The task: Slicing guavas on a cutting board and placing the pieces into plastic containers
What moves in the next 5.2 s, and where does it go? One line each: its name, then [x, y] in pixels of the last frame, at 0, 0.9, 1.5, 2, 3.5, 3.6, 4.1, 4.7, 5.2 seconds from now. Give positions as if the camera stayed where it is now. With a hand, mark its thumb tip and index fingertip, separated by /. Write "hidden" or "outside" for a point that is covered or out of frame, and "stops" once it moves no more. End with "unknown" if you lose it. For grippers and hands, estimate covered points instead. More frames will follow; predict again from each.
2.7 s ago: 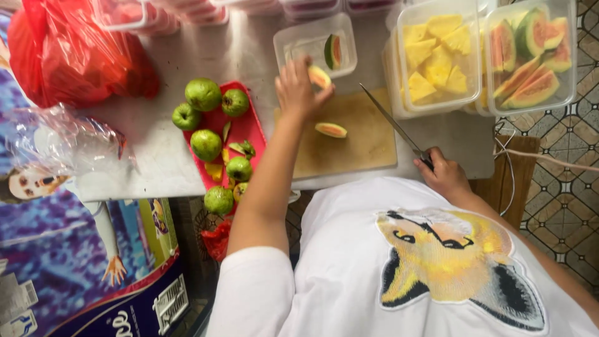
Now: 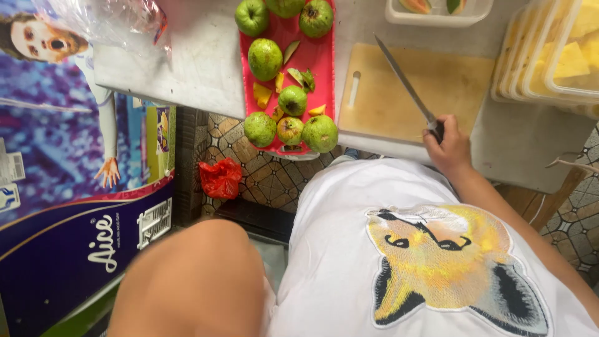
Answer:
kitchen knife with black handle: [412, 92] [174, 58] [422, 122] [453, 121] [435, 122] [435, 116] [431, 109] [432, 115] [420, 112]
green guava with pink flesh: [265, 58] [265, 58] [274, 57] [417, 102] [416, 104] [417, 102] [419, 104] stops
right hand: [426, 130]/[438, 120] [274, 103]/[278, 76] [426, 166]/[436, 159] [446, 171]/[451, 167] [445, 168]/[455, 173] [446, 165]/[457, 172] [446, 157]/[458, 159] [442, 150]/[454, 148] [433, 146]/[442, 141]

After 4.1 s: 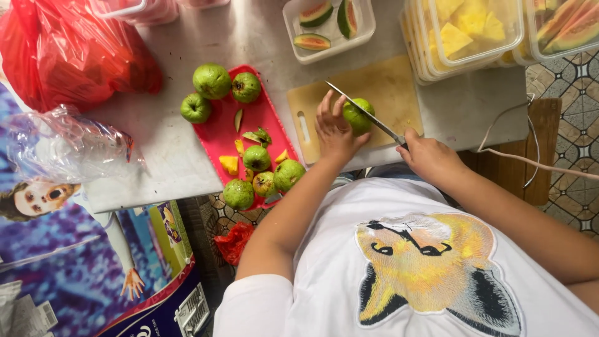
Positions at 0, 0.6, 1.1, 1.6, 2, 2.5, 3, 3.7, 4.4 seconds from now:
kitchen knife with black handle: [369, 116] [373, 120] [367, 119] [365, 110] [367, 132] [364, 127] [363, 119] [359, 126] [355, 115]
green guava with pink flesh: [358, 115] [363, 106] [361, 103] [357, 134] [350, 134] [352, 130] [330, 123] [337, 123] [336, 127]
left hand: [368, 136]/[345, 94] [361, 136]/[367, 90] [364, 142]/[358, 78] [361, 161]/[343, 117] [359, 153]/[332, 123] [365, 145]/[337, 117] [338, 141]/[310, 114] [351, 140]/[324, 110] [352, 145]/[326, 103]
right hand: [400, 151]/[413, 147] [396, 145]/[406, 139] [391, 143]/[397, 134] [391, 137]/[405, 135] [400, 156]/[412, 151] [394, 158]/[406, 155] [387, 149]/[398, 147] [389, 157]/[402, 154] [381, 145]/[394, 143]

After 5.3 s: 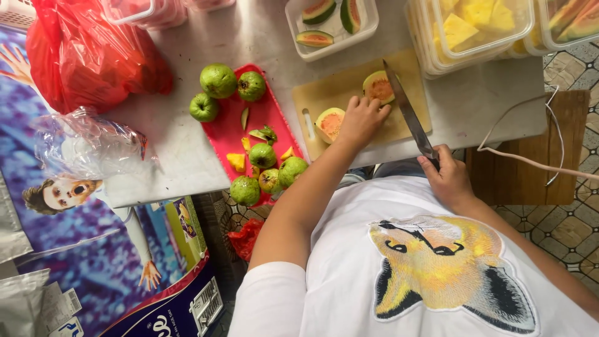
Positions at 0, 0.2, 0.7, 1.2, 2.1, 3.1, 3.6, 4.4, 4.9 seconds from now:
kitchen knife with black handle: [410, 114] [404, 111] [403, 112] [396, 109] [384, 116] [376, 125] [374, 128] [374, 128] [366, 125]
left hand: [381, 113]/[387, 106] [379, 112]/[384, 105] [372, 102]/[372, 108] [310, 99]/[302, 89] [333, 105]/[333, 100] [274, 122]/[260, 115] [270, 117]/[257, 110] [262, 114]/[252, 114] [199, 133]/[214, 137]
right hand: [422, 157]/[431, 156] [416, 155]/[425, 155] [416, 157]/[425, 157] [410, 152]/[420, 152] [404, 155]/[414, 154] [397, 162]/[407, 161] [397, 163]/[407, 161] [397, 165]/[407, 162] [389, 162]/[399, 158]

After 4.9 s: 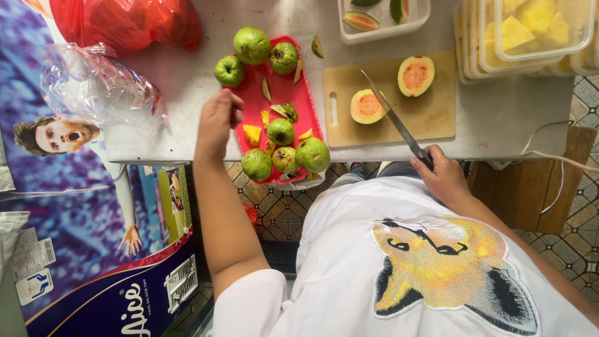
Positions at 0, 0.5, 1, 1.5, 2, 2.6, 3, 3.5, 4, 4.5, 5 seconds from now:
kitchen knife with black handle: [397, 120] [403, 108] [396, 107] [388, 110] [388, 112] [387, 115] [386, 120] [390, 120] [387, 117] [382, 117] [371, 101]
left hand: [233, 92]/[245, 101] [362, 125]/[323, 108] [361, 108]/[352, 94] [345, 99]/[339, 95] [278, 103]/[260, 104] [316, 91]/[332, 86] [244, 96]/[221, 104] [241, 104]/[218, 96] [306, 98]/[290, 80] [370, 123]/[340, 93] [372, 121]/[345, 95]
right hand: [414, 160]/[423, 159] [421, 151]/[432, 144] [417, 147]/[427, 141] [411, 147]/[420, 146] [412, 149]/[421, 147] [408, 152]/[416, 149] [408, 156]/[418, 152] [412, 159]/[422, 156] [408, 157]/[420, 157] [405, 153]/[417, 150] [394, 139]/[407, 138]

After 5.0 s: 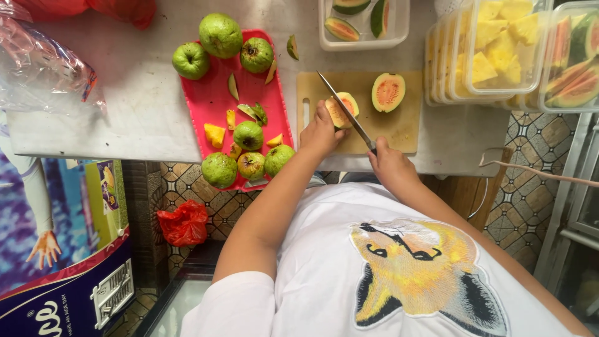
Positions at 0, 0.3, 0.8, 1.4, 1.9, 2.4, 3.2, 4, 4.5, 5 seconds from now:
kitchen knife with black handle: [348, 113] [334, 102] [357, 102] [347, 121] [338, 111] [350, 112] [342, 119] [340, 122] [340, 117] [385, 41]
green guava with pink flesh: [341, 110] [340, 113] [338, 117] [337, 114] [336, 116] [336, 119] [331, 117] [330, 117] [333, 119] [335, 123]
thin pink guava slice: hidden hidden hidden hidden hidden hidden hidden [341, 115] [341, 115] [376, 10]
left hand: [346, 132]/[321, 102] [344, 133]/[321, 104] [345, 133]/[322, 102] [347, 132]/[322, 102] [346, 134]/[323, 105] [347, 134]/[324, 106] [346, 134]/[322, 106] [327, 125]/[319, 111] [342, 136]/[322, 109] [351, 137]/[327, 101]
right hand: [368, 154]/[379, 153] [355, 139]/[365, 136] [372, 138]/[384, 136] [372, 159]/[382, 157] [361, 150]/[370, 143] [368, 150]/[380, 147] [365, 155]/[375, 154] [364, 160]/[374, 156] [362, 153]/[374, 148] [387, 78]/[401, 75]

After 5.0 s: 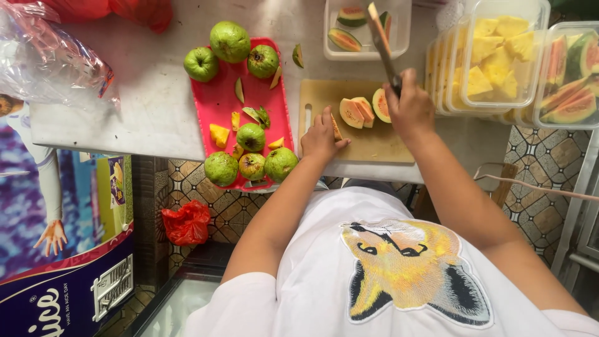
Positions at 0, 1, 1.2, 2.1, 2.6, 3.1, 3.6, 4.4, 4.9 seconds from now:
kitchen knife with black handle: [384, 51] [451, 54] [454, 55] [438, 73] [442, 97] [450, 109] [446, 110] [435, 120] [382, 128]
thick pink guava wedge: [365, 111] [365, 111] [365, 111] [365, 111] [365, 111] [365, 111] [365, 111] [365, 111] [358, 122]
pink guava slice: [351, 113] [351, 113] [351, 113] [356, 117] [354, 71] [350, 27] [351, 30] [346, 29] [346, 29]
thin pink guava slice: [377, 22] hidden hidden [367, 31] stops
left hand: [350, 142]/[328, 107] [411, 59]/outside [412, 61]/[405, 2] [362, 133]/[349, 93] [366, 91]/[350, 48] [346, 44]/[334, 7] [328, 20]/[341, 6] [382, 112]/[366, 72] [362, 139]/[353, 103]
right hand: [385, 86]/[399, 84] [432, 107]/[443, 109] [435, 111]/[444, 113] [424, 128]/[433, 133] [426, 148]/[435, 151] [432, 160]/[441, 161] [430, 161]/[438, 162] [424, 163]/[430, 165] [394, 170]/[402, 170]

